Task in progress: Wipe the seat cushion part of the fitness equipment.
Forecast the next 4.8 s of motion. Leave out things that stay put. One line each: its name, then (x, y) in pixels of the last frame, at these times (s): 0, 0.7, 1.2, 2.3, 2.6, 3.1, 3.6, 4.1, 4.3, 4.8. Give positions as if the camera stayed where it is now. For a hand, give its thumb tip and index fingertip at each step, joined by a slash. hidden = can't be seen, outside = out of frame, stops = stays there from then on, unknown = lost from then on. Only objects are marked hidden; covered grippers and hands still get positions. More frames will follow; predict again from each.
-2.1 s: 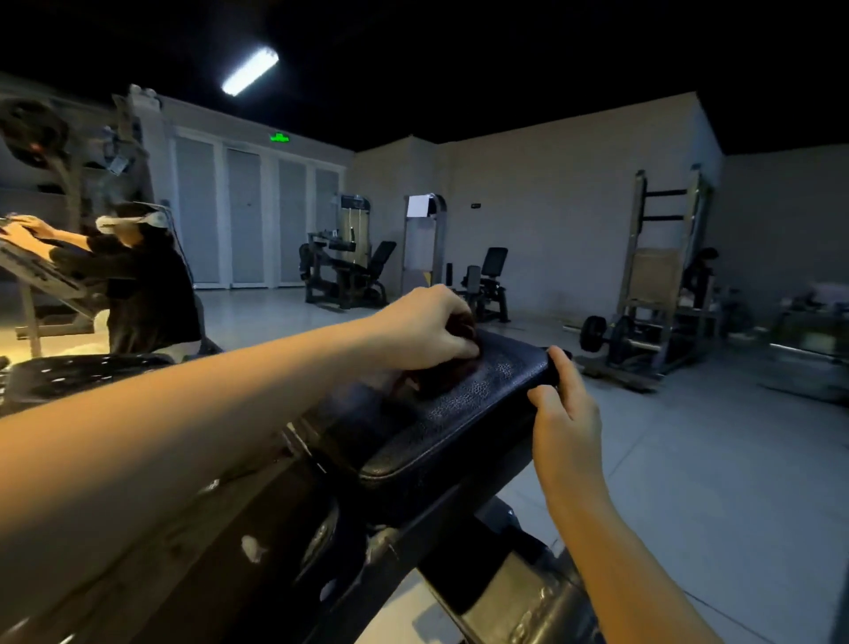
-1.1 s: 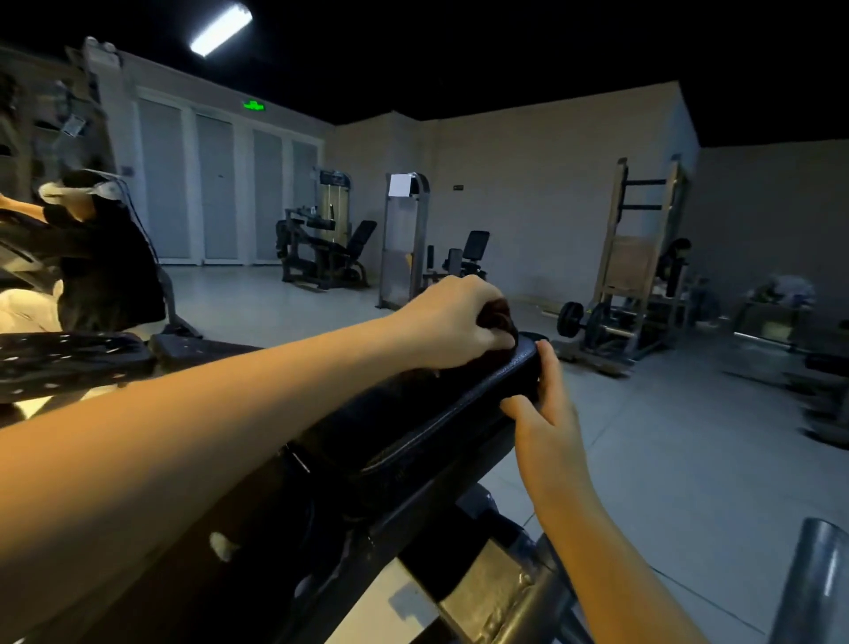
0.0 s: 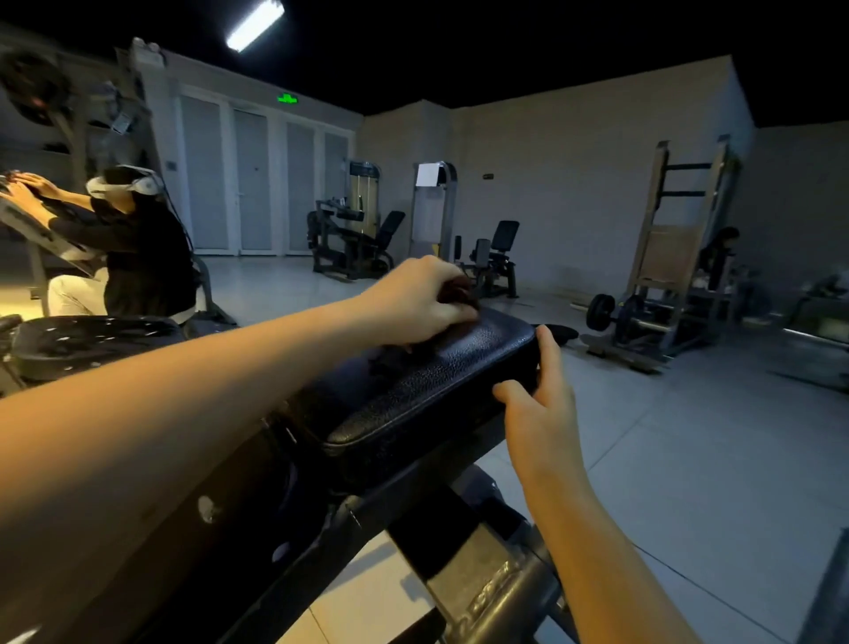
dark reddish-brown cloth: (446, 305) (394, 295) (389, 301) (434, 336) (387, 298) (426, 289) (450, 291) (455, 298) (441, 301) (399, 299)
left hand: (470, 314)/(460, 314) (422, 296)/(409, 294) (417, 302)/(402, 298) (457, 352)/(453, 341) (410, 300)/(396, 294) (450, 294)/(436, 287) (476, 299)/(466, 292) (480, 306)/(467, 300) (466, 309)/(454, 303) (426, 306)/(413, 299)

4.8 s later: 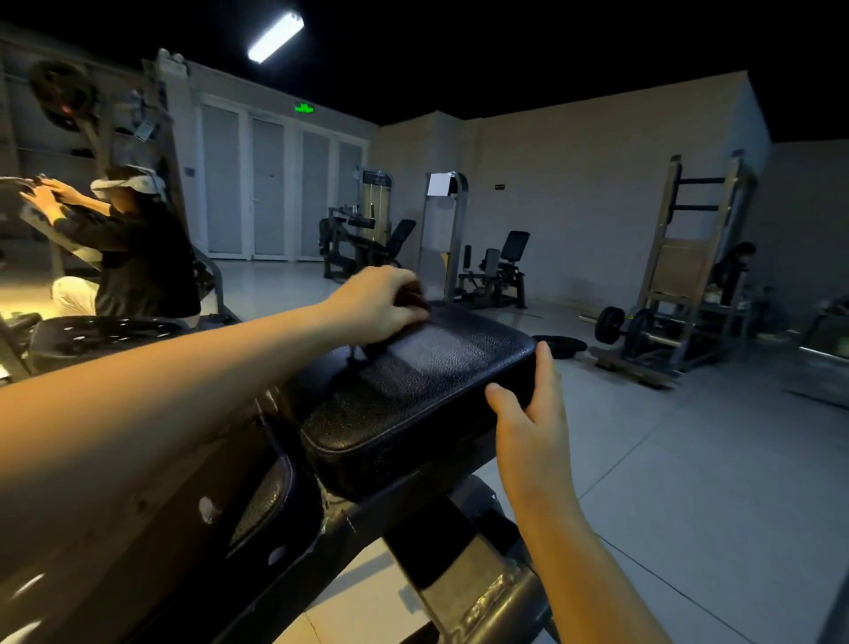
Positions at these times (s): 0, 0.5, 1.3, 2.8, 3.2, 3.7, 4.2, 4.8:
dark reddish-brown cloth: (403, 308) (397, 299) (485, 312) (424, 307) (451, 325) (421, 324) (469, 334) (437, 304)
left hand: (429, 316)/(416, 309) (419, 307)/(406, 302) (505, 323)/(492, 317) (447, 314)/(434, 307) (473, 337)/(461, 329) (448, 328)/(438, 322) (492, 349)/(487, 341) (461, 312)/(448, 309)

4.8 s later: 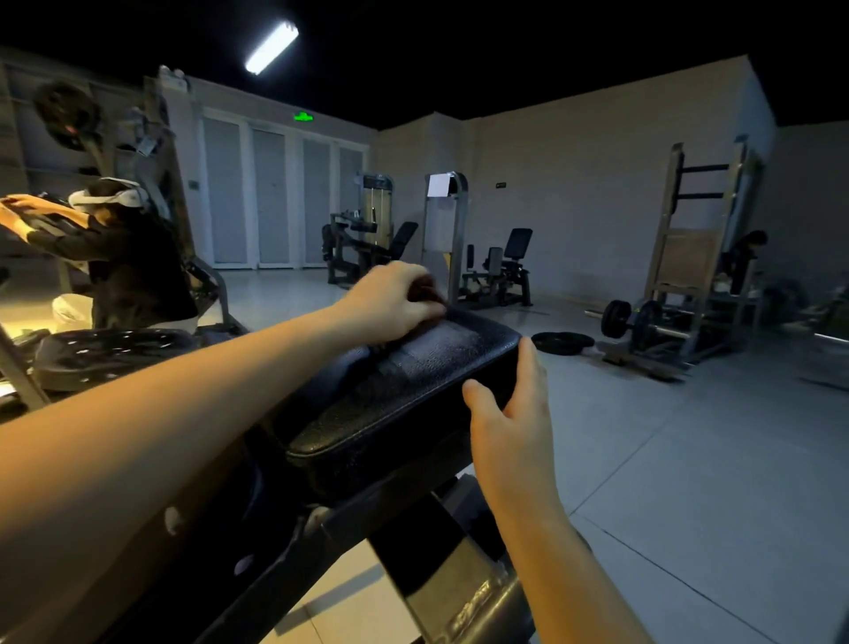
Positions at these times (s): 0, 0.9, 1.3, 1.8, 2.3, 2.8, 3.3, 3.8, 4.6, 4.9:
dark reddish-brown cloth: (419, 301) (494, 326) (440, 302) (413, 297) (394, 300) (427, 295) (435, 292) (416, 291) (396, 304) (434, 322)
left hand: (443, 309)/(430, 306) (513, 339)/(503, 332) (464, 312)/(449, 305) (442, 308)/(425, 309) (421, 309)/(406, 304) (450, 306)/(436, 303) (459, 302)/(442, 299) (440, 301)/(424, 298) (422, 311)/(407, 307) (457, 337)/(445, 329)

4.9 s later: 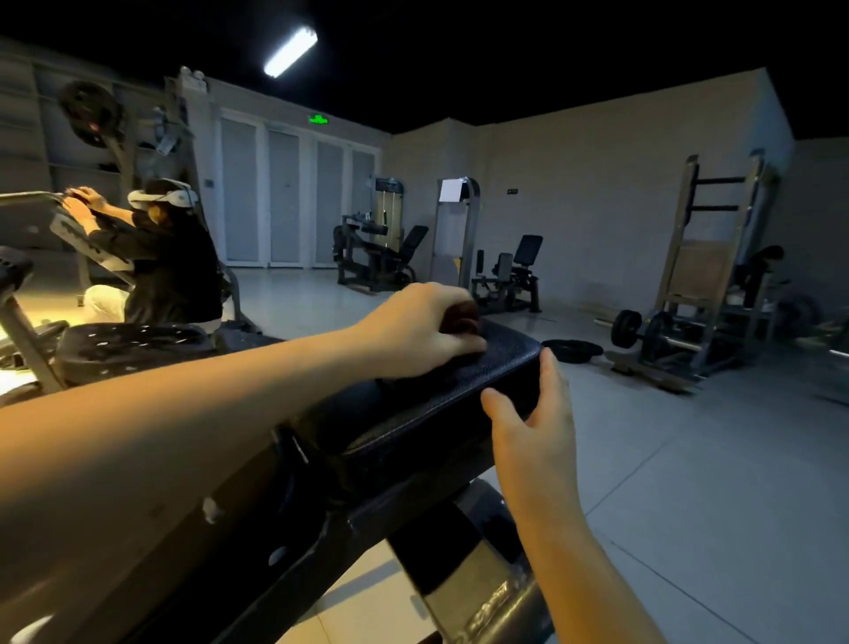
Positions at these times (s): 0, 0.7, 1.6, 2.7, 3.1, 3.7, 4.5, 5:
dark reddish-brown cloth: (458, 328) (429, 318) (511, 338) (454, 332) (463, 331) (484, 327) (422, 297) (424, 305)
left hand: (480, 344)/(467, 335) (455, 331)/(443, 322) (529, 351)/(514, 346) (475, 350)/(470, 342) (484, 349)/(473, 343) (504, 345)/(493, 339) (445, 305)/(428, 301) (443, 314)/(427, 310)
right hand: (485, 383)/(543, 337) (483, 388)/(541, 338) (483, 392)/(525, 342) (483, 389)/(538, 339) (482, 390)/(542, 339) (481, 391)/(536, 341) (473, 397)/(535, 340) (472, 394)/(538, 337)

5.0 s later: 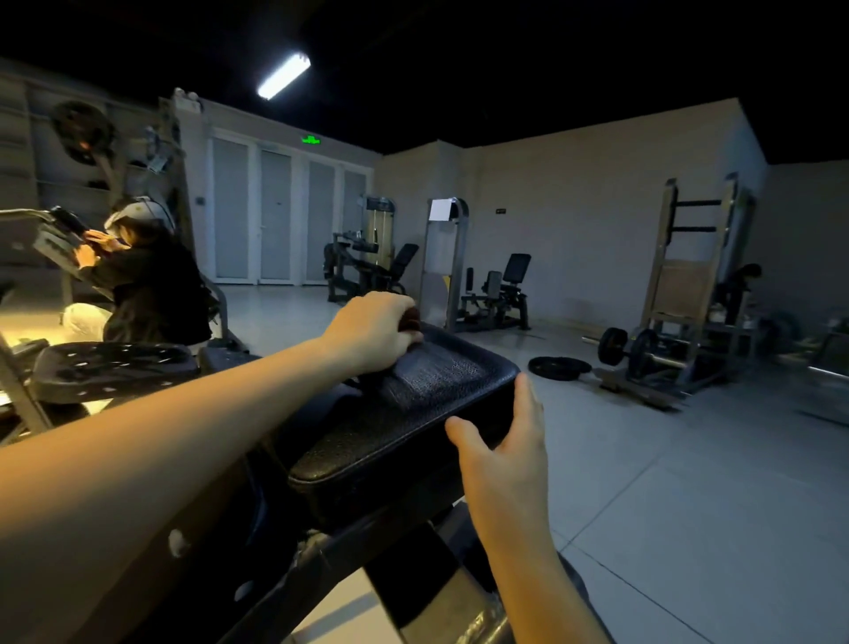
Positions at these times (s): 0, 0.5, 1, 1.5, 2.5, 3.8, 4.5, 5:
dark reddish-brown cloth: (405, 328) (397, 336) (395, 340) (410, 343) (469, 344) (403, 341) (371, 360) (424, 372)
left hand: (424, 337)/(408, 333) (423, 345)/(406, 341) (423, 348)/(409, 343) (440, 357)/(426, 350) (488, 354)/(492, 348) (418, 355)/(420, 350) (389, 378)/(400, 373) (440, 388)/(450, 381)
right hand: (448, 418)/(514, 360) (451, 416)/(517, 361) (450, 418)/(516, 363) (449, 417)/(508, 360) (450, 417)/(492, 364) (454, 420)/(498, 368) (449, 420)/(497, 361) (446, 416)/(508, 361)

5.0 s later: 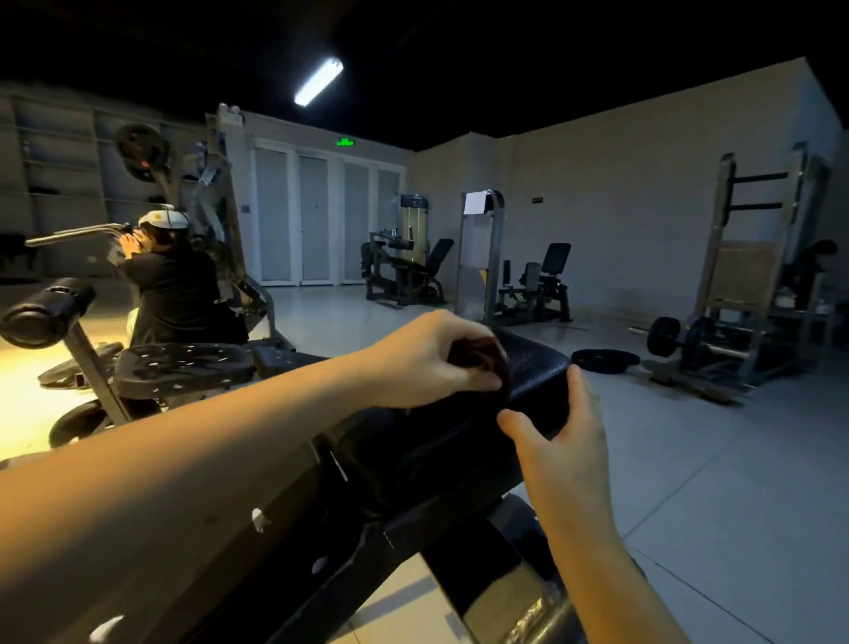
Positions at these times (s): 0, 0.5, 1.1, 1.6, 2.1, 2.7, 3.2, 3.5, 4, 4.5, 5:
dark reddish-brown cloth: (474, 365) (484, 365) (439, 379) (464, 367) (468, 357) (496, 362) (399, 362) (385, 352) (445, 390) (406, 351) (511, 362)
left hand: (490, 381)/(499, 374) (499, 379)/(506, 371) (457, 398)/(468, 387) (482, 385)/(491, 378) (485, 372)/(483, 370) (520, 373)/(515, 370) (421, 326)/(402, 322) (382, 360)/(375, 354) (427, 401)/(452, 369) (394, 354)/(413, 336) (488, 363)/(512, 343)

